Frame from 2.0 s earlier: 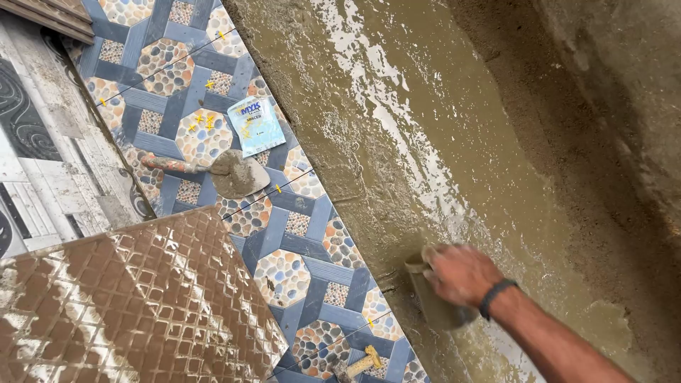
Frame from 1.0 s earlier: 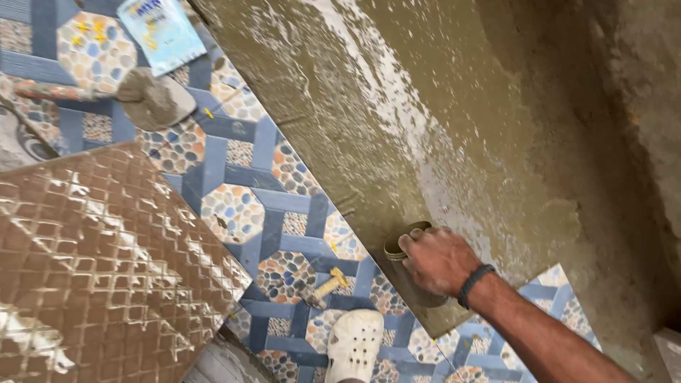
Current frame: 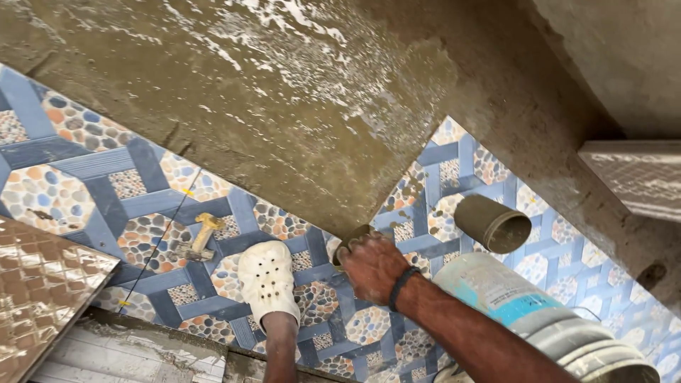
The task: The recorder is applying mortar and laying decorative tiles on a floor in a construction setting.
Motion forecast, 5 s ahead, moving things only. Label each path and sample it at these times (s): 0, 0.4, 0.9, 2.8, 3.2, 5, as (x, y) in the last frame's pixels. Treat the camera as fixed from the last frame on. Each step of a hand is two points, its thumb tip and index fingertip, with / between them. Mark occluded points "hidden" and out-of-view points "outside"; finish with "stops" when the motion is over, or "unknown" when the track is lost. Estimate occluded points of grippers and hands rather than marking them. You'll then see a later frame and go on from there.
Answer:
mortar-coated plastic mug: (352, 245) (372, 246) (396, 235) hidden hidden hidden
white and turquoise bucket: (532, 322) (532, 322) (532, 322) (596, 350) (606, 355) (680, 303)
left hand: (281, 289)/(279, 264) (286, 290)/(278, 268) (293, 294)/(282, 279) outside/(504, 375) outside/(548, 363) outside
right hand: (358, 275)/(352, 259) (376, 271)/(378, 254) (404, 222)/(410, 214) unknown

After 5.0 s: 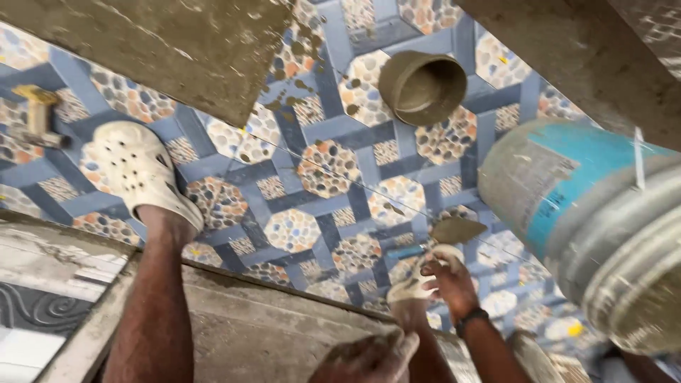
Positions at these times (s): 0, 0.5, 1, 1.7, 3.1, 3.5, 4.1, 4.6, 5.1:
blue-handled trowel: (445, 235) (367, 150) (249, 20) outside outside outside outside outside outside
left hand: (343, 360)/(332, 310) (150, 182)/(141, 173) unknown

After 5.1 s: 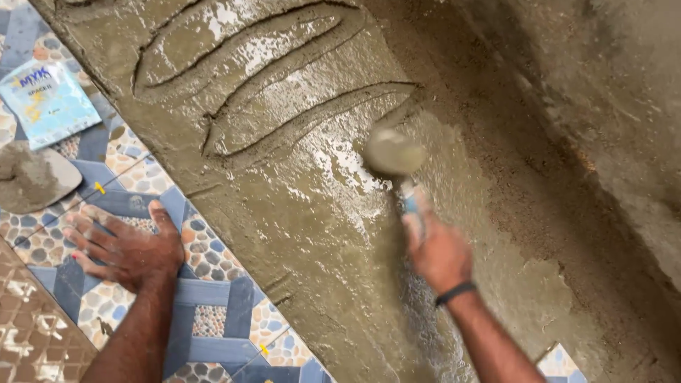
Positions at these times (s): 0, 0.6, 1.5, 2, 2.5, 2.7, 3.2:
blue-handled trowel: (398, 164) (480, 205) (466, 326) (487, 380) outside outside outside
left hand: (155, 203)/(77, 208) (166, 212)/(101, 219) (251, 196)/(216, 191) unknown
right hand: (410, 223)/(423, 209) (492, 259)/(503, 261) outside/(521, 374) outside outside outside outside

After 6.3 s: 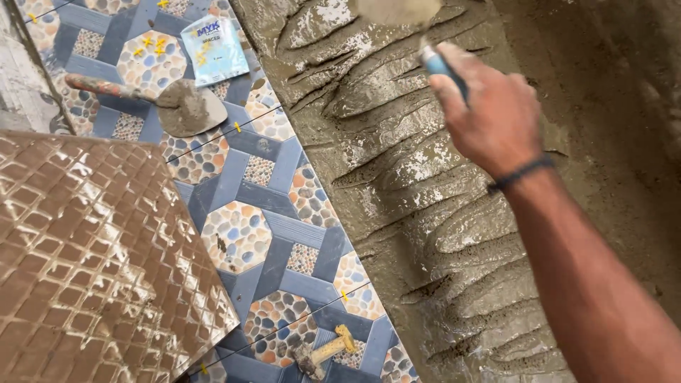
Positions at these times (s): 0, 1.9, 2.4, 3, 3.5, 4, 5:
blue-handled trowel: (406, 17) (299, 243) stops
blue pebble-pattern tile with brown back: (96, 261) hidden hidden hidden (549, 349) (496, 302) (498, 312)
right hand: (436, 87)/(445, 64) outside outside outside outside outside outside

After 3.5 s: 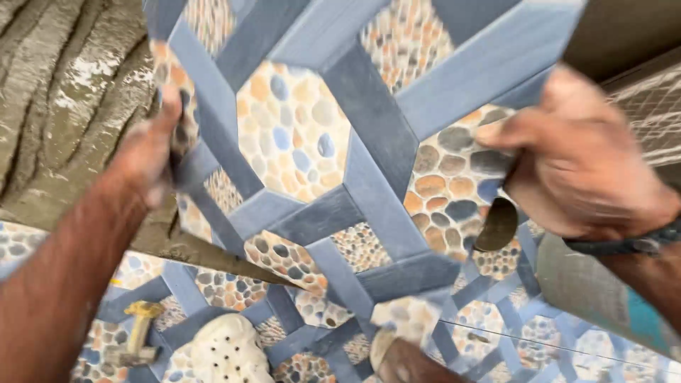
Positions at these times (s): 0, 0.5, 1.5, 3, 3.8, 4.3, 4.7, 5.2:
blue pebble-pattern tile with brown back: (340, 144) (301, 140) (296, 150) (310, 137) stops
small yellow-handled hammer: (139, 333) (139, 333) (139, 333) (139, 333) (232, 295) (365, 153) (345, 152) (345, 93)
left hand: (177, 98)/(201, 125) (180, 102)/(181, 142) (193, 112)/(173, 151) (77, 195)/(40, 145) (191, 233)/(164, 221) (194, 227)/(170, 226) (188, 227)/(165, 225) (178, 222)/(157, 223)
right hand: (498, 131)/(484, 90) (408, 149)/(421, 139) (395, 145)/(417, 146) (395, 197)/(401, 161) (198, 348)/(179, 334) (357, 143)/(356, 134) (342, 159)/(340, 149) (330, 92)/(328, 78)

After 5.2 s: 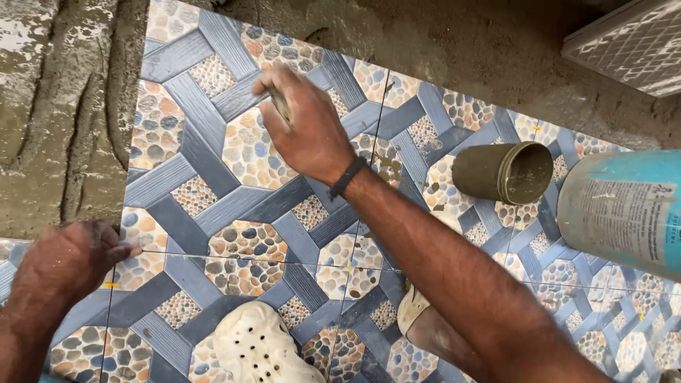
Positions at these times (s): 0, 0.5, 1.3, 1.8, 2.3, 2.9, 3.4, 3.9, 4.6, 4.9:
small yellow-handled hammer: (280, 106) (288, 54) (238, 32) (195, 108) (222, 108) (325, 92) (324, 134) (330, 197) (333, 188) (298, 165)
left hand: (134, 253)/(113, 257) (137, 252)/(114, 253) (138, 253)/(116, 244) (142, 249)/(116, 239) (131, 256)/(102, 228) (141, 257)/(176, 166) (142, 248)/(178, 154) (147, 246)/(181, 153) (142, 245)/(182, 152) (140, 244)/(182, 152)
right hand: (266, 107)/(262, 95) (276, 67)/(276, 55) (222, 24)/(219, 14) (182, 100)/(181, 93) (207, 97)/(212, 90) (314, 65)/(318, 58) (312, 119)/(317, 113) (322, 182)/(323, 175) (331, 180)/(334, 172) (287, 159)/(290, 152)

